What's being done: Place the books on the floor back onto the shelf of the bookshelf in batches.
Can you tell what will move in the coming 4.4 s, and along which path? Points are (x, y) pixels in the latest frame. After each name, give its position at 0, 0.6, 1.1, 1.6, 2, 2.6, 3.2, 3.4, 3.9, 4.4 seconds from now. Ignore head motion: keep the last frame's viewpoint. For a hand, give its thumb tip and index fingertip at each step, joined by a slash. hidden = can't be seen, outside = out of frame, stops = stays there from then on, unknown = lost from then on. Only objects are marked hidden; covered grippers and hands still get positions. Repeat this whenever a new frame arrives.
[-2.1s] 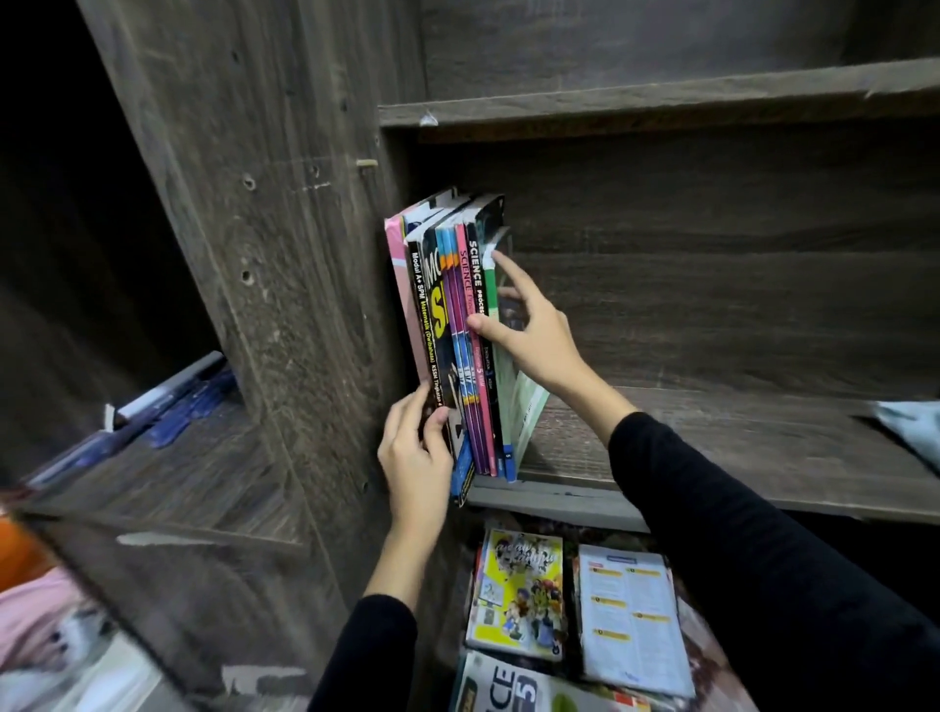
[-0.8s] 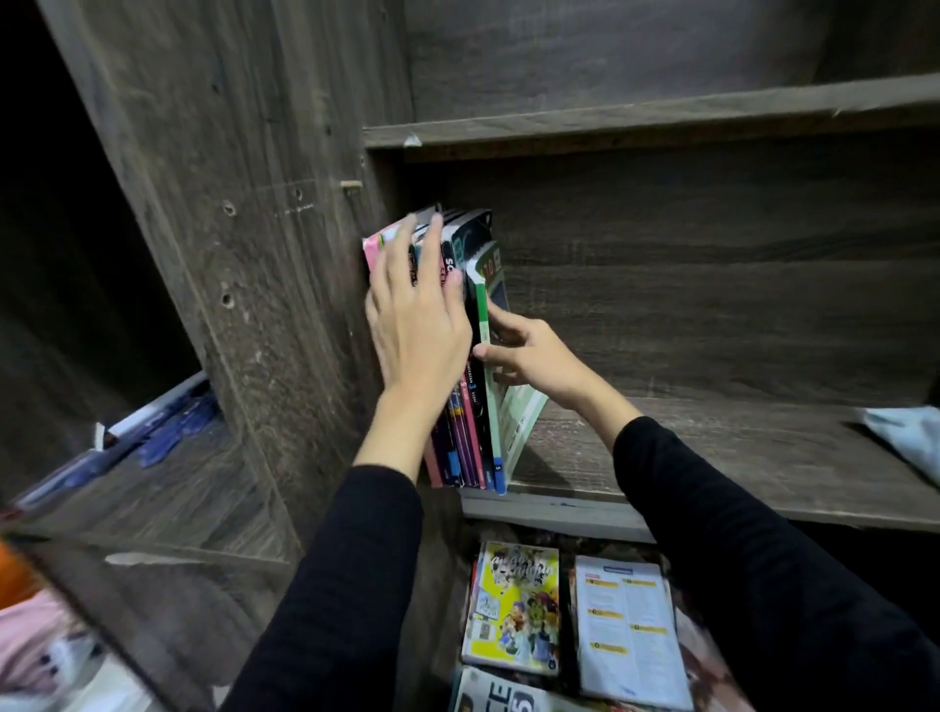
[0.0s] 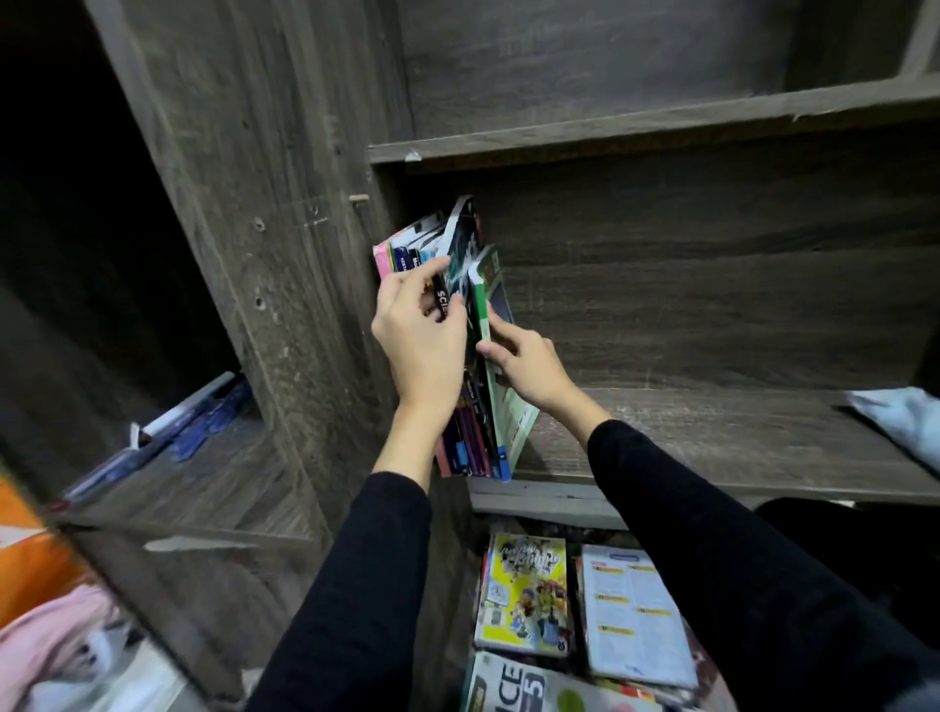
black Science Process Skills 3 book: (460, 323) (451, 387) (390, 428) (296, 445) (343, 421) (415, 384) (449, 322) (452, 347) (432, 371) (440, 359)
left hand: (453, 296)/(443, 256) (481, 373)/(422, 336) (369, 372)/(340, 327) (265, 385)/(249, 344) (316, 360)/(301, 318) (391, 329)/(366, 284) (422, 277)/(399, 206) (436, 321)/(406, 274) (422, 356)/(394, 334) (441, 345)/(414, 329)
right hand: (477, 340)/(479, 300) (476, 345)/(478, 302) (470, 345)/(481, 302) (421, 310)/(423, 234) (429, 280)/(438, 230) (469, 273)/(478, 235) (476, 272)/(487, 227) (478, 271)/(489, 226) (440, 275)/(445, 224) (468, 308)/(485, 264)

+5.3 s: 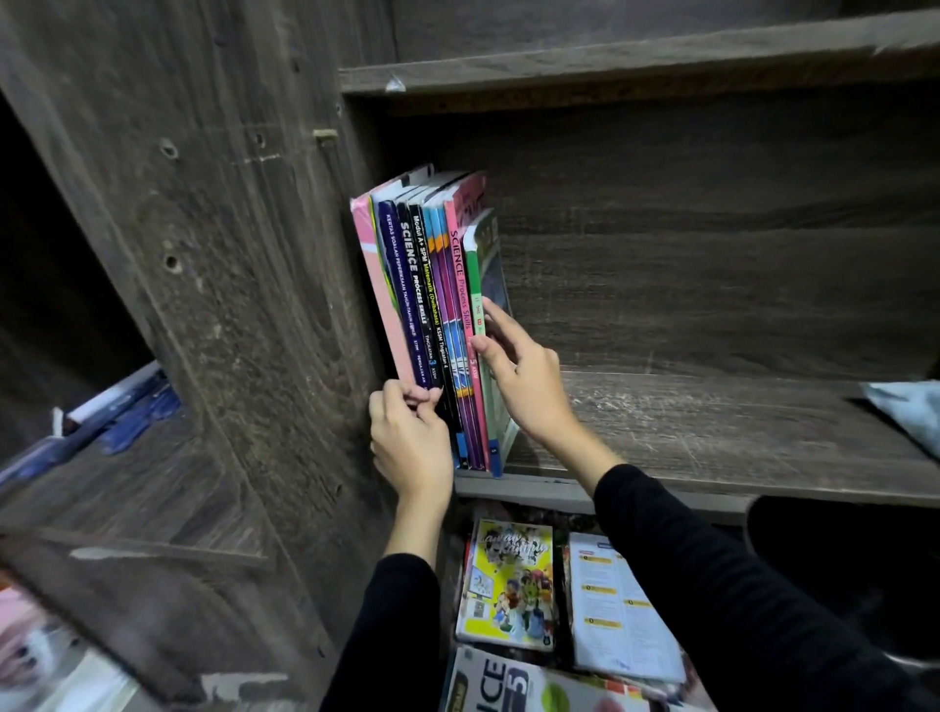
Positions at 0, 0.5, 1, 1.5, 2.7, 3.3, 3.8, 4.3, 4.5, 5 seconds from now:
pink Science Process Skills 5 book: (467, 326) (467, 326) (469, 321) (440, 334) (209, 439) (313, 440) (362, 416) (423, 393) (431, 361) (464, 352)
left hand: (423, 397)/(419, 401) (445, 241)/(432, 180) (470, 243)/(442, 212) (384, 252)/(347, 217) (120, 283)/(88, 234) (276, 284)/(227, 259) (332, 260)/(322, 250) (390, 251)/(387, 215) (397, 234)/(397, 200) (448, 252)/(438, 222)
right hand: (473, 335)/(482, 296) (480, 344)/(481, 298) (481, 344)/(480, 297) (481, 349)/(483, 297) (421, 249)/(418, 180) (441, 243)/(439, 198) (504, 239)/(472, 197) (523, 242)/(531, 156) (529, 241)/(527, 188) (506, 240)/(507, 191)

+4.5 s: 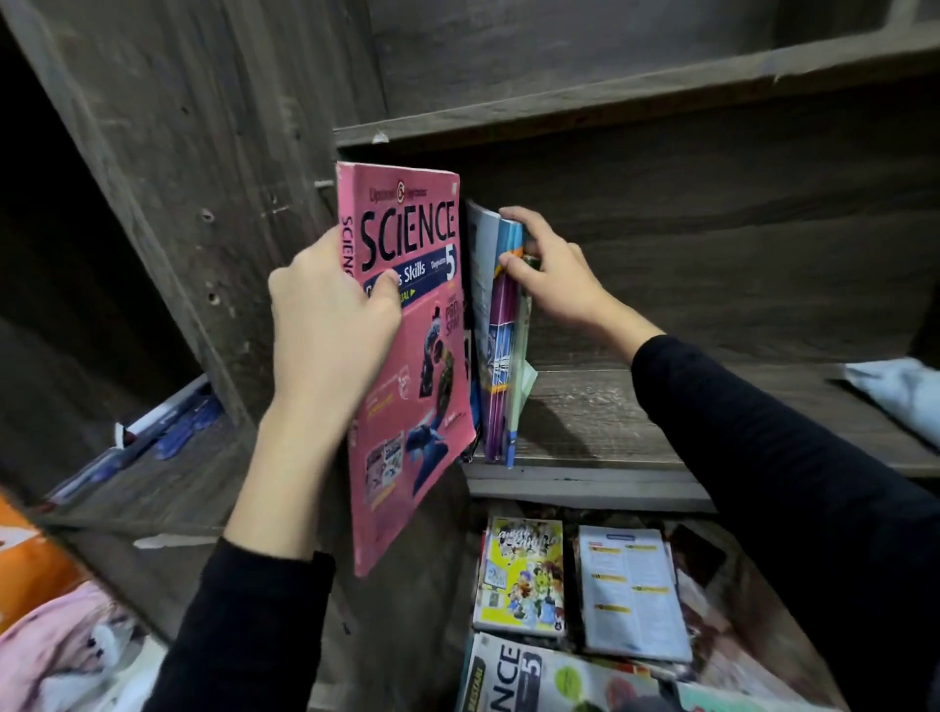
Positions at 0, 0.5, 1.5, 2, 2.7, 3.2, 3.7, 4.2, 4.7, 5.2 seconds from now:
pink Science Process Skills 5 book: (411, 360) (445, 352) (412, 368) (431, 346) (438, 340) (493, 349) stops
mint green OMG 6.0 book: (742, 700) (742, 700) (742, 700) (742, 700) (742, 700) (742, 700) (742, 700) (742, 700) outside outside
left hand: (379, 263)/(379, 236) (425, 273)/(417, 249) (419, 432)/(413, 396) (444, 399)/(429, 375) (454, 388)/(447, 389) (451, 392)/(440, 394) (470, 378)/(463, 380) (704, 510)/(704, 511) outside outside
right hand: (503, 256)/(499, 211) (483, 257)/(481, 216) (481, 428)/(481, 368) (481, 427)/(487, 370) (480, 428)/(484, 378) (484, 435)/(485, 377) (529, 437)/(527, 410) (799, 563)/(796, 554) outside outside

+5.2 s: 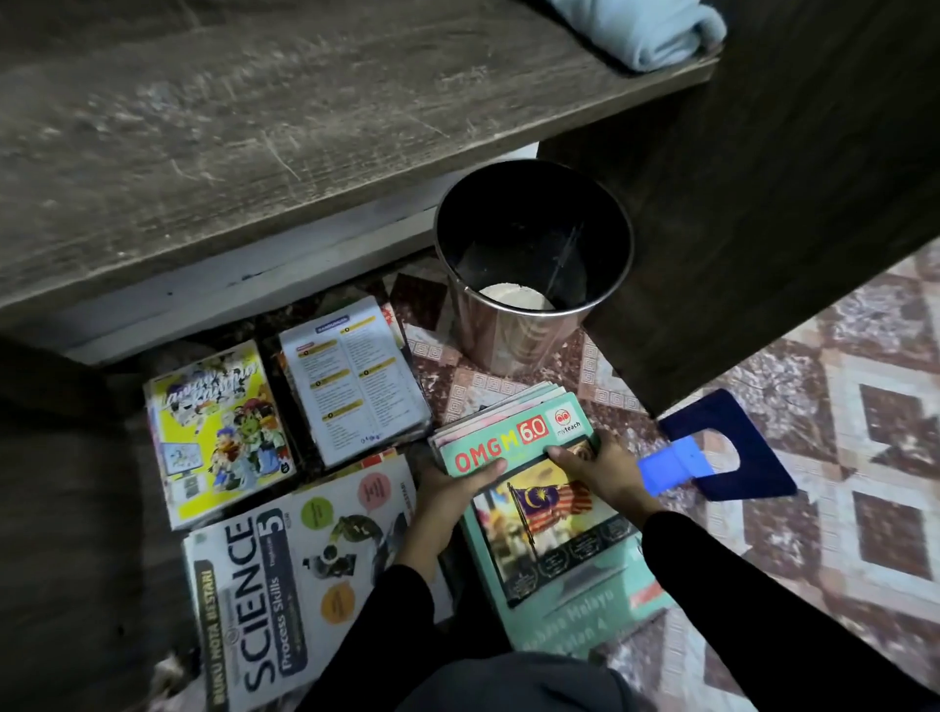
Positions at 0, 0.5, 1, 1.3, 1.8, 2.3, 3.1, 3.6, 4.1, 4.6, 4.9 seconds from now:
mint green OMG 6.0 book: (555, 521) (560, 526) (779, 594) hidden (255, 74) (266, 140) hidden (634, 34) (574, 193) (530, 215) (454, 233)
white and teal PBD Plus Fizik book: (496, 410) (531, 401) (647, 145) hidden hidden hidden hidden (337, 100) (390, 91) (384, 92) (375, 86)
pink and white Anjakan Prima book: (499, 417) (537, 412) (707, 190) hidden hidden hidden hidden (410, 306) (445, 234) (437, 244) (432, 224)
left hand: (504, 467)/(483, 459) (528, 488)/(495, 462) (537, 401)/(474, 278) (313, 379)/(324, 301) (183, 131)/(226, 226) (191, 160)/(250, 232) (82, 78)/(234, 113) (195, 103)/(234, 164) (325, 174)/(289, 187) (308, 176)/(282, 187) (311, 167)/(287, 188)
right hand: (545, 449)/(582, 444) (591, 428)/(597, 435) (846, 259)/(751, 301) unknown

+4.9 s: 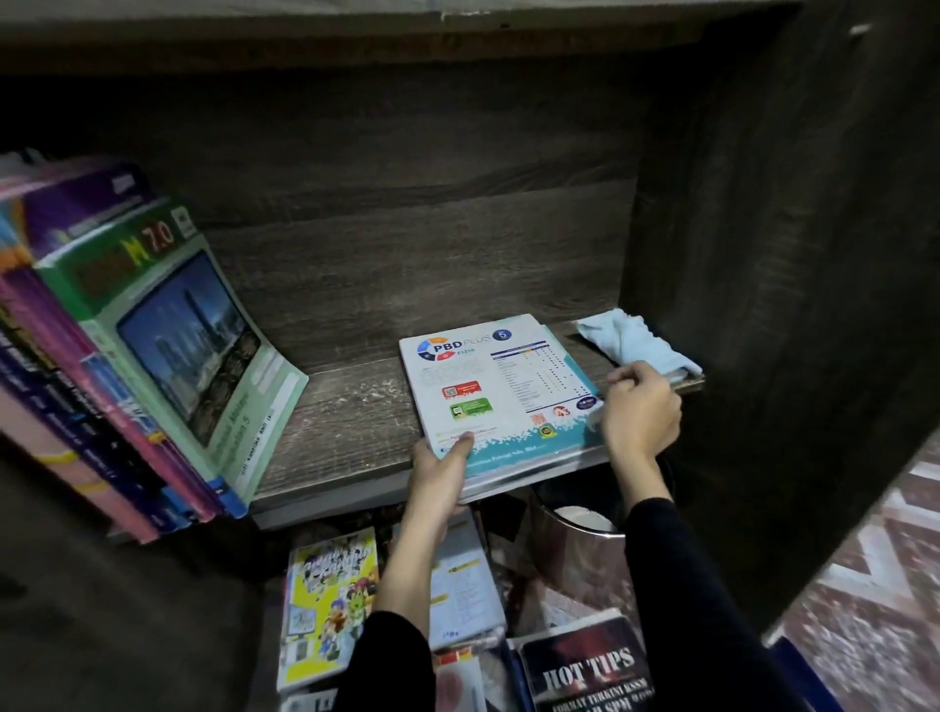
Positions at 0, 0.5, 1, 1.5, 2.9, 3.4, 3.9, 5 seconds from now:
white and teal PBD Plus Fizik book: (502, 396) (492, 399) (414, 376) (192, 304) (173, 361) (169, 362) (179, 364) (179, 364)
pink and white Anjakan Prima book: (526, 467) (506, 402) (506, 402) (506, 402) (506, 402) (506, 402) (506, 402) (495, 407)
left hand: (466, 430)/(447, 436) (447, 435)/(431, 435) (351, 433)/(347, 420) (208, 216)/(6, 117) (136, 360)/(53, 245) (126, 359)/(49, 233) (413, 410)/(409, 411) (431, 434)/(428, 438)
right hand: (633, 387)/(612, 375) (561, 385)/(592, 371) (471, 382)/(487, 354) (271, 409)/(263, 336) (237, 498)/(236, 416) (230, 503)/(241, 427) (529, 387)/(552, 389) (543, 420)/(548, 418)

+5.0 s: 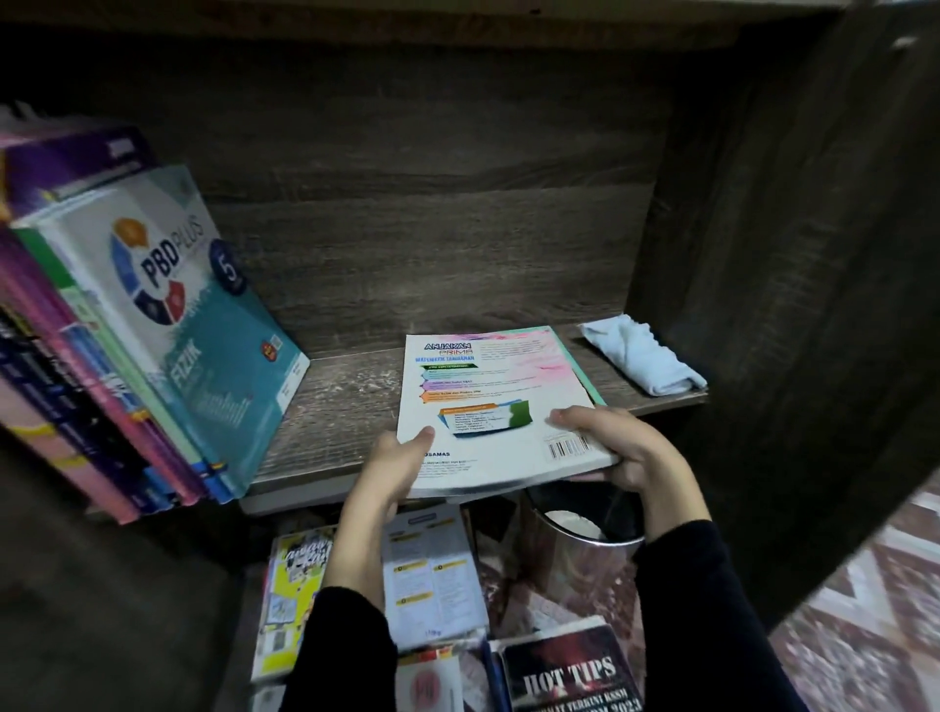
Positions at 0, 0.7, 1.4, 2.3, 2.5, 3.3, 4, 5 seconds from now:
mint green OMG 6.0 book: (580, 385) (580, 385) (580, 385) (580, 385) (580, 385) (580, 385) (580, 385) (506, 421)
pink and white Anjakan Prima book: (496, 407) (469, 270) (168, 279) (196, 329) (198, 326) (207, 329) (197, 325) (197, 325)
left hand: (429, 430)/(425, 434) (352, 347)/(331, 332) (157, 194)/(64, 45) (154, 350)/(82, 191) (156, 337)/(72, 187) (145, 320)/(64, 181) (429, 424)/(413, 438) (435, 433)/(419, 450)
right hand: (545, 424)/(549, 422) (520, 342)/(525, 300) (245, 414)/(234, 338) (224, 504)/(232, 403) (227, 494)/(242, 403) (231, 487)/(240, 412) (610, 420)/(613, 408) (599, 410)/(597, 438)

